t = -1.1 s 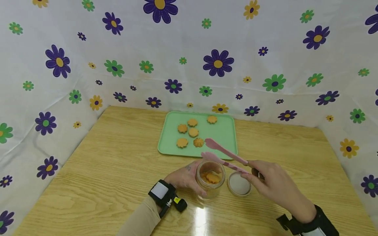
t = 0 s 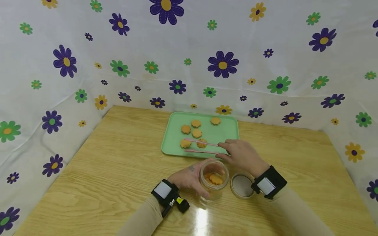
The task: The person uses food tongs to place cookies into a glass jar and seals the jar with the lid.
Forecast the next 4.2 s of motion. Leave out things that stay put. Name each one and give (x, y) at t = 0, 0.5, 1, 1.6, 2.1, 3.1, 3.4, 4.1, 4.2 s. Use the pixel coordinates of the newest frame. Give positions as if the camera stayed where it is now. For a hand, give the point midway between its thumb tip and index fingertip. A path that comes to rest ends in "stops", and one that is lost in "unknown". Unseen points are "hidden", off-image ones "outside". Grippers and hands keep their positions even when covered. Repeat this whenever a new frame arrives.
pink food tongs: (207, 148) (205, 148) (204, 146) (202, 144) (203, 144) (208, 144) (216, 148) (234, 153) (237, 156)
flower-shaped cookie: (185, 143) (185, 143) (185, 143) (186, 139) (187, 139) (194, 136) (199, 139) (213, 141) (215, 142)
right hand: (210, 149) (207, 149) (206, 147) (204, 146) (205, 148) (211, 151) (219, 155) (240, 165) (242, 167)

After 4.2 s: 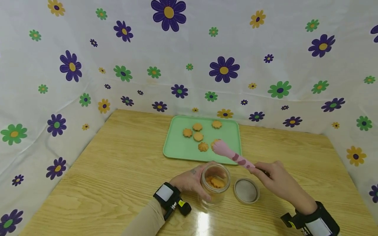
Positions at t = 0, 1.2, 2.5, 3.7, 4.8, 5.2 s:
pink food tongs: (239, 159) (241, 181) (240, 183) (236, 166) (221, 147) (217, 143)
flower-shaped cookie: (216, 146) (215, 169) (213, 178) (217, 183) stops
right hand: (243, 170) (245, 188) (246, 191) (238, 175) (220, 150) (218, 146)

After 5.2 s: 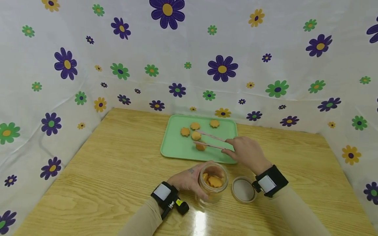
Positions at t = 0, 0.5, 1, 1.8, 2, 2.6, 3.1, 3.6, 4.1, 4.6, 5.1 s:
pink food tongs: (215, 142) (211, 141) (210, 140) (211, 138) (212, 139) (221, 144) (228, 148) (242, 161) (243, 176) (240, 181) (241, 184)
flower-shaped cookie: (196, 136) (196, 136) (197, 134) (199, 133) (200, 133) (208, 136) (211, 138) (220, 147) (220, 162) (217, 168) (216, 172)
right hand: (216, 145) (211, 144) (211, 144) (213, 147) (214, 147) (224, 154) (233, 159) (244, 172) (249, 188) (249, 191) (246, 192)

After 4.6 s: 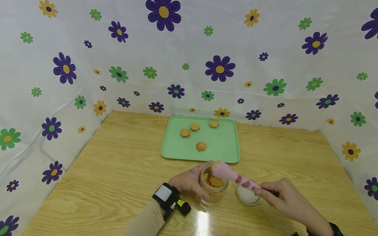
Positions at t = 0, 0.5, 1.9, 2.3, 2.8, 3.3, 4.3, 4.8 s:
pink food tongs: (240, 180) (241, 183) (237, 184) (238, 179) (235, 152) (226, 144) (208, 134) (206, 131)
flower-shaped cookie: (217, 168) (216, 171) hidden (216, 181) stops
right hand: (249, 190) (246, 190) (242, 189) (241, 187) (237, 161) (228, 150) (210, 137) (209, 137)

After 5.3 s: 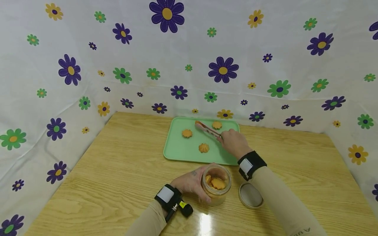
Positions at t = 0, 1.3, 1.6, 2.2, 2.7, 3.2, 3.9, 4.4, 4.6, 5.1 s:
pink food tongs: (210, 132) (221, 140) (225, 140) (233, 145) (238, 149) (240, 151) (242, 157) (246, 159) (246, 162) (242, 168)
glass jar: (216, 185) (216, 185) (216, 185) (216, 185) (216, 185) (215, 184) (211, 176) stops
flower-shaped cookie: (219, 184) (219, 184) (219, 184) (219, 184) (219, 184) (217, 182) (212, 174) stops
flower-shaped cookie: (199, 125) (207, 132) (210, 131) (218, 136) (221, 138) (221, 139) (222, 144) (224, 145) (222, 147) (216, 154)
left hand: (211, 182) (211, 182) (212, 182) (211, 182) (212, 182) (211, 182) (208, 172) stops
right hand: (213, 139) (224, 149) (227, 148) (237, 154) (241, 157) (245, 161) (247, 167) (251, 170) (252, 172) (249, 177)

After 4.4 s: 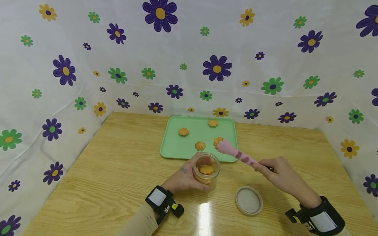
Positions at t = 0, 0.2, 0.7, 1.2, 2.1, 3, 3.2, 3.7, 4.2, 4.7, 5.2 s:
pink food tongs: (241, 156) (241, 158) (236, 164) (234, 168) (235, 170) (234, 142) (232, 139) (228, 134) (226, 133) (224, 130) (226, 128)
flower-shaped cookie: (219, 142) (217, 144) (211, 151) (208, 156) (207, 171) stops
right hand: (246, 166) (246, 168) (243, 173) (241, 176) (238, 175) (234, 149) (232, 144) (228, 138) (226, 137) stops

